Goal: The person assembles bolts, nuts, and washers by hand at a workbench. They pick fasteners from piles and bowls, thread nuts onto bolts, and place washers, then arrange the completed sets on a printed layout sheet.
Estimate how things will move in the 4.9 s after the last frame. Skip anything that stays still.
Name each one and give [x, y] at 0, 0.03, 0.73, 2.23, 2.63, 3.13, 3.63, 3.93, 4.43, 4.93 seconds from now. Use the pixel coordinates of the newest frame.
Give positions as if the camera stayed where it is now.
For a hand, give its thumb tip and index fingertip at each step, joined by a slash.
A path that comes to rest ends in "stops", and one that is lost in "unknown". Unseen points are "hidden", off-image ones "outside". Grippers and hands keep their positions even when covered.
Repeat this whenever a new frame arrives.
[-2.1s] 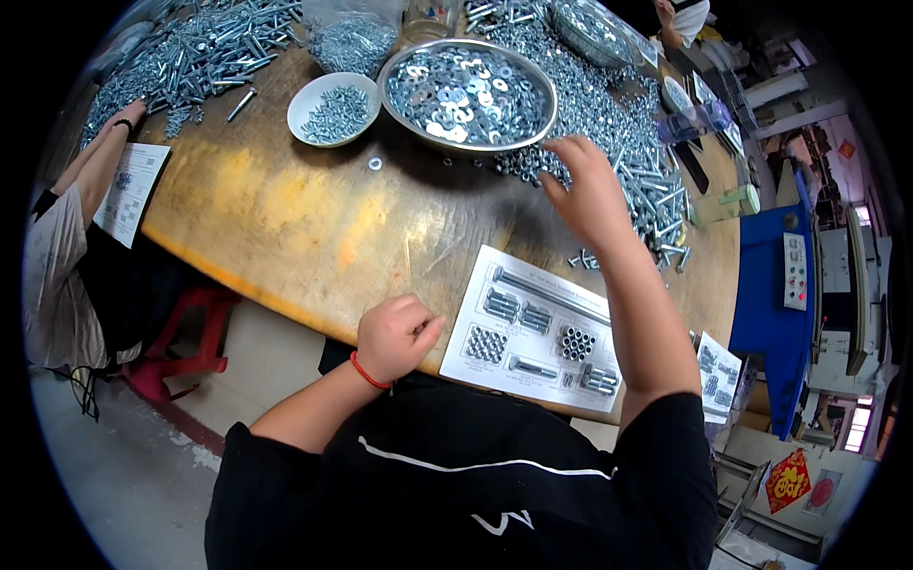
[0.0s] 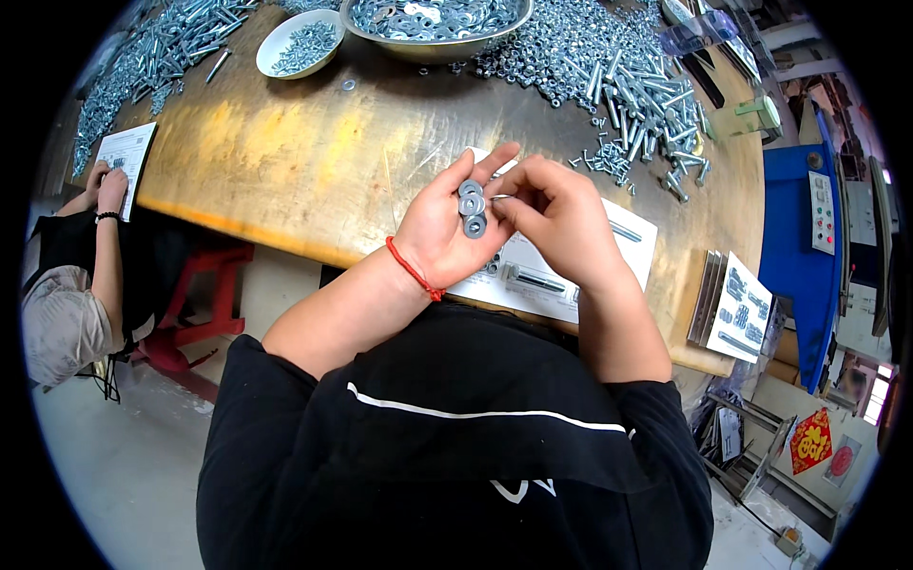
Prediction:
handful of steel washers: [472, 208] [472, 209] [482, 218] [535, 226] [563, 289] [580, 313] [592, 320] [573, 301] [570, 284] [586, 309]
left hand: [469, 153]/[516, 150] [469, 154]/[515, 151] [480, 164]/[522, 161] [516, 193]/[553, 209] [570, 292]/[567, 314] [592, 331]/[594, 324] [601, 338]/[603, 333] [585, 317]/[588, 315] [581, 299]/[585, 298] [595, 327]/[605, 317]
right hand: [503, 210]/[507, 198] [505, 210]/[512, 201] [512, 241]/[509, 225] [535, 234]/[547, 213] [572, 305]/[585, 293] [588, 325]/[603, 308] [596, 332]/[608, 312] [617, 280]/[622, 262] [616, 271]/[624, 257] [597, 319]/[606, 300]

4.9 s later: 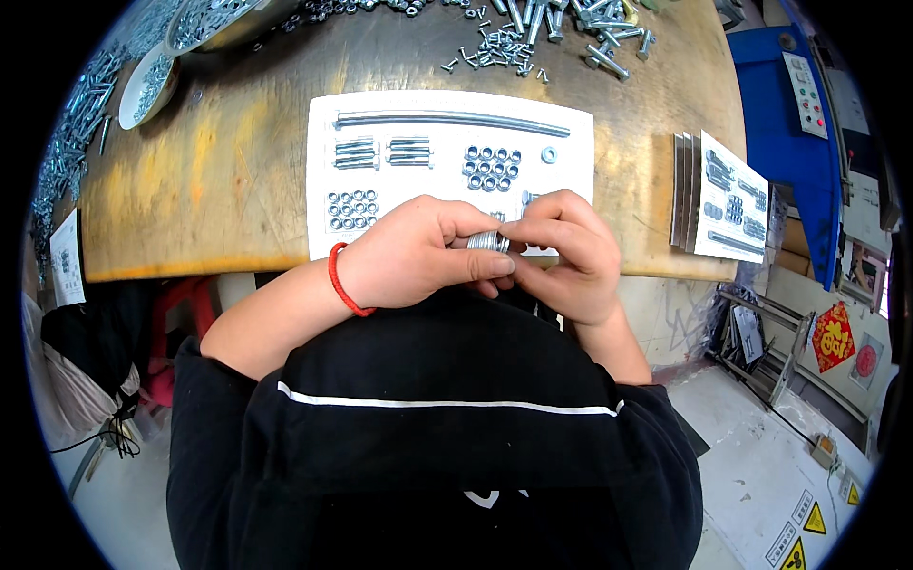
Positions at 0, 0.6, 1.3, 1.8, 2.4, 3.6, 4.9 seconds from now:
printed layout sheet with fasteners: [449, 174] [449, 174] [449, 174] [449, 174] [449, 174] [457, 174] [726, 217]
handful of steel washers: [486, 242] [473, 256] [477, 225] [484, 252] [473, 273] hidden hidden
small stack of steel washers: [549, 154] [549, 154] [549, 154] [549, 154] [549, 154] [543, 160] [777, 223]
small stack of steel washers: hidden [541, 216] [563, 159] [560, 164] [560, 164] [563, 162] [789, 230]
small stack of steel washers: hidden hidden hidden hidden [513, 272] [573, 166] [790, 232]
left hand: [502, 265]/[523, 246] [490, 278]/[508, 269] [495, 246]/[508, 236] [508, 280]/[511, 267] [495, 304]/[510, 295] [303, 190]/[312, 189] [687, 199]/[678, 209]
right hand: [510, 252]/[505, 225] [538, 232]/[536, 205] [565, 176]/[572, 152] [505, 264]/[500, 240] [506, 288]/[503, 258] [572, 206]/[583, 182] [786, 236]/[785, 234]

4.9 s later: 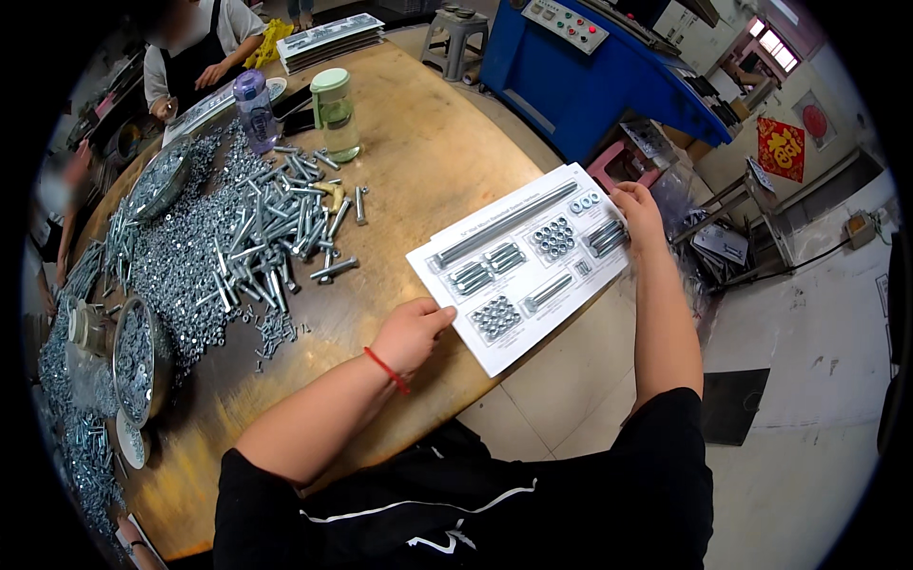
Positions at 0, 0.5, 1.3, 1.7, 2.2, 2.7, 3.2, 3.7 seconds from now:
printed layout sheet with fasteners: [525, 264] [533, 248] [520, 243] stops
handful of steel washers: hidden hidden hidden hidden [234, 465] [240, 477] [247, 485] [237, 452]
left hand: [454, 310]/[459, 321] [475, 283]/[472, 290] [240, 447]/[245, 443] [237, 461]/[242, 459] [206, 462]/[220, 432] [241, 481]/[248, 468] [254, 494]/[255, 480] [148, 368]/[142, 362]
right hand: [612, 190]/[614, 186] [601, 178]/[599, 174] [285, 443]/[283, 432] [272, 449]/[272, 443] [241, 470]/[233, 460] [250, 481]/[234, 475] [254, 488]/[233, 483] [246, 460]/[230, 448]

